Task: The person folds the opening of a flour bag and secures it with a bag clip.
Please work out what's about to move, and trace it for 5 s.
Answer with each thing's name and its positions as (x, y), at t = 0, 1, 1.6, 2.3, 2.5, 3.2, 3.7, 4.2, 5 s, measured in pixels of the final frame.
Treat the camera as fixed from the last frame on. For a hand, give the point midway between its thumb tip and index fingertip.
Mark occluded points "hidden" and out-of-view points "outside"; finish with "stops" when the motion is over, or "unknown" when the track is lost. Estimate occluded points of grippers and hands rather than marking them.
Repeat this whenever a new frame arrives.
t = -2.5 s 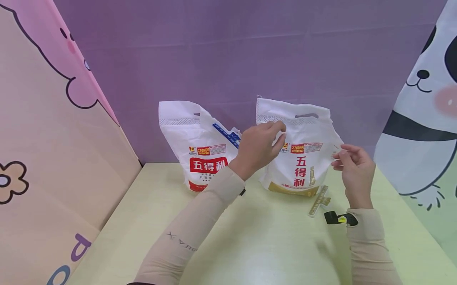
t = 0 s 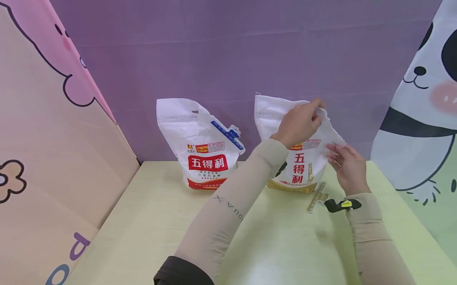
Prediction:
left hand: (313, 115) (312, 118) (310, 119) (306, 119) (305, 119) (302, 119) (300, 119) (298, 120) (304, 123)

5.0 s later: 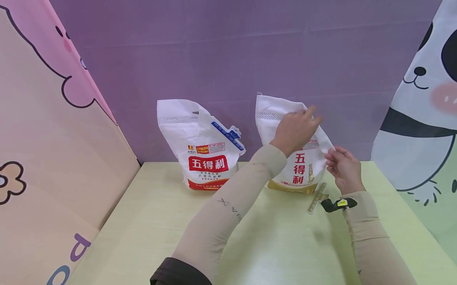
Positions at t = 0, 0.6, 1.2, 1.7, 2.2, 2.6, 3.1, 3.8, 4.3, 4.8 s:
right hand: (322, 148) (318, 141) (309, 129) (308, 131) (307, 132) (308, 133) (311, 136) (313, 139) (317, 144) (320, 146)

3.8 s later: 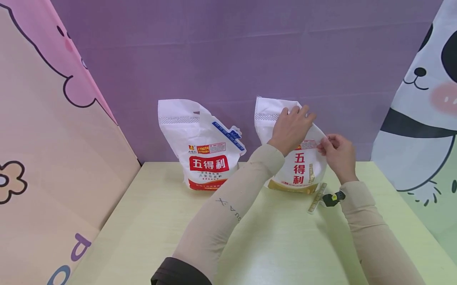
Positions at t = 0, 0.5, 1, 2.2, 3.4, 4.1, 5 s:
right hand: (314, 139) (318, 144) (320, 146) (325, 153) (327, 158) (326, 164) (321, 195)

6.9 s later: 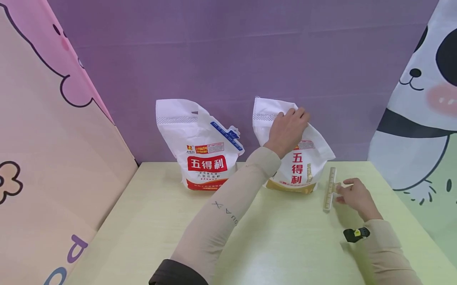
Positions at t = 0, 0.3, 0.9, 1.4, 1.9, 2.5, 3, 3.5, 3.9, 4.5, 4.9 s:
gold and white bag clip: (331, 189) (336, 184) (344, 168) (346, 157) (341, 151) (338, 147) (336, 146) (334, 144) (331, 142) (327, 141) (326, 141)
right hand: (332, 183) (335, 180) (343, 167) (346, 157) (344, 151) (341, 146) (339, 144) (337, 141) (335, 140) (330, 137) (330, 137)

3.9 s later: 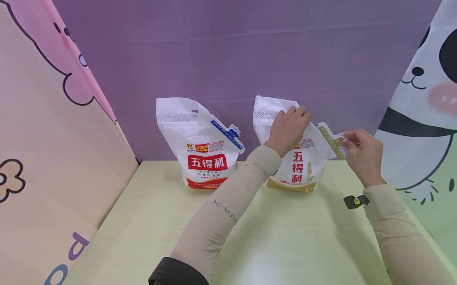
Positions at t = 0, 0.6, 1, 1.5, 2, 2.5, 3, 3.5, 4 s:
gold and white bag clip: (332, 141) (328, 140) (327, 140) (325, 140) stops
right hand: (335, 138) (331, 136) (330, 136) (328, 137) (323, 138) (323, 139) (322, 138) (321, 137) (321, 143)

